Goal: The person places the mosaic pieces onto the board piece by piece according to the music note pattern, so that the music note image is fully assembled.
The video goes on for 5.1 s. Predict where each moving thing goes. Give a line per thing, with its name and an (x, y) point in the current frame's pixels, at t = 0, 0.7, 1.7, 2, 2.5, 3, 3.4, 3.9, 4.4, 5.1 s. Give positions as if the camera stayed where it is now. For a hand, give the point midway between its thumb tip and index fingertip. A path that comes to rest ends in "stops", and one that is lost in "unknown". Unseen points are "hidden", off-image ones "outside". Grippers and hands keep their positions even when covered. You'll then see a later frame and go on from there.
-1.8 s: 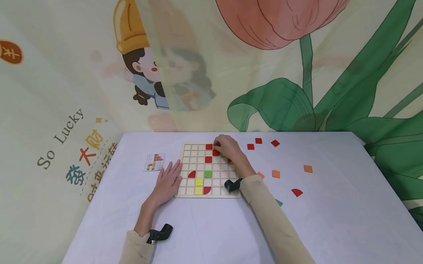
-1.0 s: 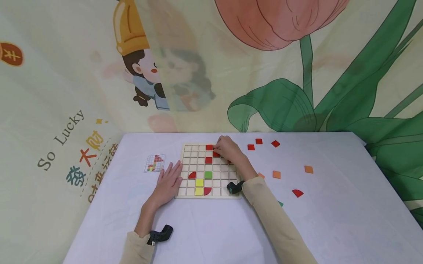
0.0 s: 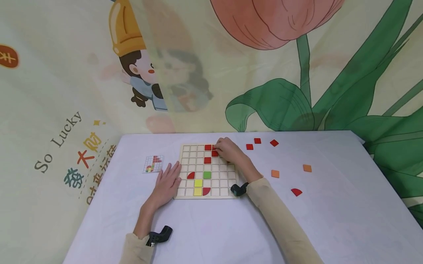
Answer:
right hand: (213, 150) (231, 144) (283, 129) (290, 128) (291, 129) (290, 132) (278, 132) (264, 188) (268, 203) (272, 201)

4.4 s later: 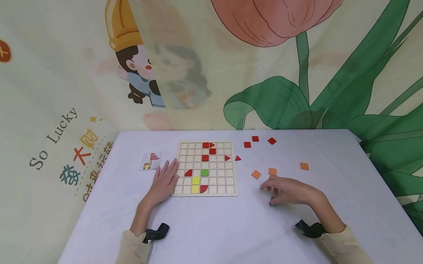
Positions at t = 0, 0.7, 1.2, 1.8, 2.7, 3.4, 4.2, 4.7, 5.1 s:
green quarter-circle tile: (272, 202) (269, 196) (254, 189) (200, 184) (191, 187) (184, 187) (186, 189) stops
right hand: (265, 200) (269, 198) (253, 192) (196, 187) (188, 189) (181, 189) (182, 191) (184, 193) (192, 177)

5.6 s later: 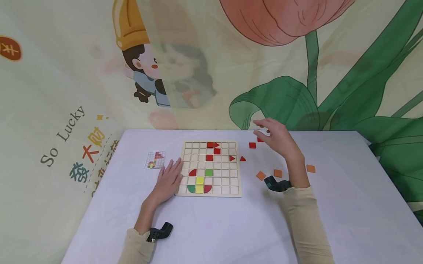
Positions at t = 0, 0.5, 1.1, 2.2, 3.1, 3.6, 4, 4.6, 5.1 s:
right hand: (253, 129) (274, 125) (278, 127) (284, 130) (277, 131) (275, 132) (271, 133) (266, 137) (260, 146)

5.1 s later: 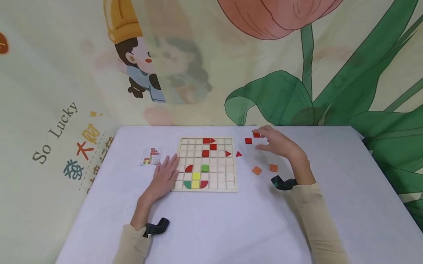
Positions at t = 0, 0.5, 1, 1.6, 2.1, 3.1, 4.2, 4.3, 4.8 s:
orange square tile: (256, 170) (256, 170) (256, 170) (256, 168) (244, 169) (189, 177) stops
right hand: (256, 142) (259, 165) (256, 172) (254, 174) (241, 173) (186, 179) (186, 180) (187, 179) (212, 146)

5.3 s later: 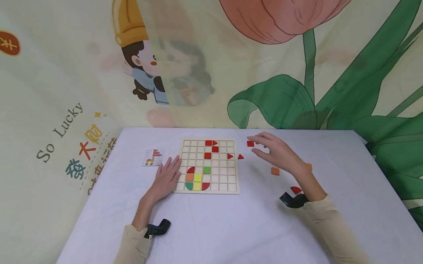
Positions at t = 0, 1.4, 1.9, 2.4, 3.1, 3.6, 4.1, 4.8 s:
orange square tile: (275, 171) (276, 171) (275, 172) (275, 172) (272, 170) (235, 162) (209, 162) (207, 163)
right hand: (250, 147) (274, 173) (274, 175) (274, 176) (271, 174) (234, 166) (206, 166) (204, 167)

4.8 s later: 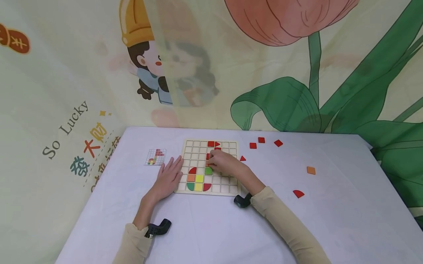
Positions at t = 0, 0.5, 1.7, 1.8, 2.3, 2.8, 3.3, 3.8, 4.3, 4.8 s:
orange square tile: (311, 170) (311, 170) (311, 170) (311, 170) (311, 170) (311, 171) (308, 167) (248, 171) (207, 175) (208, 179)
right hand: (206, 167) (221, 157) (304, 151) (308, 151) (310, 167) (309, 174) (305, 170) (248, 173) (206, 179) (206, 182)

